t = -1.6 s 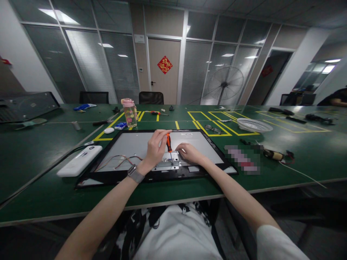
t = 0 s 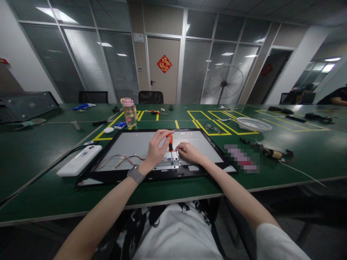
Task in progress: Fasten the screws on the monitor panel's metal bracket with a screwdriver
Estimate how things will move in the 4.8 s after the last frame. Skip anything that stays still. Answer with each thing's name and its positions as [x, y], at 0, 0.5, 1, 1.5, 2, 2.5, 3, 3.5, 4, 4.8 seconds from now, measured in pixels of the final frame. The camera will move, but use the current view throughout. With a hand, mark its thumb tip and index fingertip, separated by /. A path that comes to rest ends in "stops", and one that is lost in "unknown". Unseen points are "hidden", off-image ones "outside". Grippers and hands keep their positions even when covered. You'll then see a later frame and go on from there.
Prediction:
left hand: [170, 137]/[174, 134] [174, 140]/[174, 135] [181, 151]/[186, 141] [180, 149]/[187, 140] [184, 160]/[193, 157] [178, 152]/[186, 144] [175, 139]/[179, 133] [170, 137]/[176, 134] [171, 136]/[173, 134] [171, 136]/[174, 135]
right hand: [177, 150]/[176, 152] [178, 149]/[176, 151] [179, 150]/[177, 151] [182, 142]/[177, 135] [180, 138]/[176, 134] [177, 138]/[173, 130] [180, 138]/[175, 139] [179, 147]/[174, 143] [179, 151]/[176, 144] [180, 147]/[177, 142]

